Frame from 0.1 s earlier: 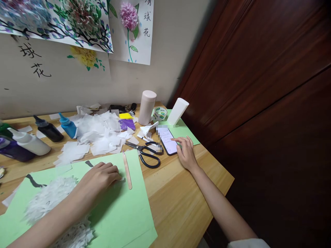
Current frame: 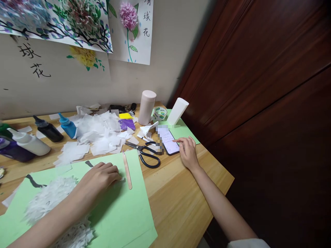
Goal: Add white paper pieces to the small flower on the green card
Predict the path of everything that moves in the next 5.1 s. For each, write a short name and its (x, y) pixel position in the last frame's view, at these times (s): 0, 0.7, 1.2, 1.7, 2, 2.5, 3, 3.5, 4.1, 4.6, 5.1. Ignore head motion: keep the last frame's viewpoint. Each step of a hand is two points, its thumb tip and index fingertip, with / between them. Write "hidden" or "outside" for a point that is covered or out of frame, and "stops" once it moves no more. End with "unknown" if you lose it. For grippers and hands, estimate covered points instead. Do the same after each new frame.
right hand: (180, 144)/(175, 141) (185, 143)/(178, 142) (182, 150)/(174, 152) (182, 150)/(175, 152) (182, 150)/(175, 152) (181, 150)/(175, 152) (184, 147)/(178, 148) (181, 147)/(175, 146) (175, 148)/(168, 140) (183, 143)/(176, 141) (184, 146)/(177, 148)

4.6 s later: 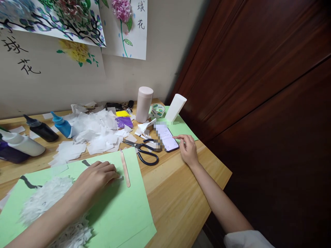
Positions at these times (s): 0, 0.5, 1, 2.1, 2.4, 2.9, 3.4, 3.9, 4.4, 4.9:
right hand: (181, 140)/(174, 138) (182, 143)/(175, 145) (179, 141)/(172, 139) (176, 145)/(168, 143) (173, 146)/(167, 139) (177, 143)/(171, 136) (180, 143)/(172, 141) (181, 142)/(173, 140) (179, 141)/(173, 136) (181, 141)/(174, 135)

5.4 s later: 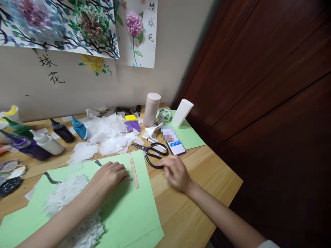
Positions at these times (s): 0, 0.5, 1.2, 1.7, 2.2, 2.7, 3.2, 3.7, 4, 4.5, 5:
wooden craft stick: (134, 172) (134, 172) (136, 182) (136, 176) (136, 173) (136, 171) (135, 172) (135, 172) (131, 170) (136, 174) (136, 174)
small white paper piece: (129, 178) (128, 177) (113, 180) (116, 180) (116, 177) (116, 177) (117, 174) (118, 173) hidden hidden hidden
left hand: (125, 174)/(127, 180) (122, 173)/(126, 175) (113, 178)/(112, 179) (115, 175)/(117, 175) (117, 173)/(116, 172) (103, 161)/(107, 163) stops
right hand: (166, 167)/(159, 162) (138, 162)/(132, 163) (134, 175)/(137, 178) (129, 178)/(127, 183) (128, 176)/(126, 181) (127, 174)/(124, 178) (127, 174)/(123, 177) (128, 174)/(126, 177) (132, 174)/(124, 174) (151, 154)/(141, 154) (183, 141)/(173, 137)

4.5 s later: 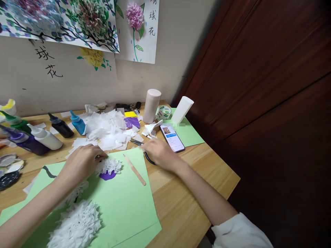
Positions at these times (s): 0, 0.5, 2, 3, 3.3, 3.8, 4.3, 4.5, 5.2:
right hand: (150, 150)/(141, 150) (182, 139)/(173, 135) (181, 139)/(172, 135) (183, 138)/(174, 134) (185, 139)/(176, 137) (182, 140)/(173, 135) (186, 137)/(177, 135) stops

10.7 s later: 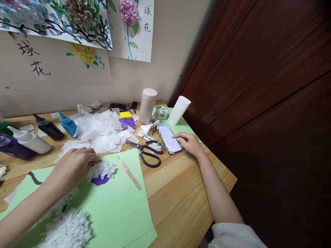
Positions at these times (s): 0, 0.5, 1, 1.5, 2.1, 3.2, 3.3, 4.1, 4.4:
right hand: (182, 140)/(174, 138) (183, 140)/(174, 138) (184, 141)/(175, 139) (173, 146)/(174, 132) (173, 138)/(173, 133) (172, 144)/(172, 134) (171, 145)/(172, 133) (169, 137)/(171, 132) (174, 134)/(173, 133)

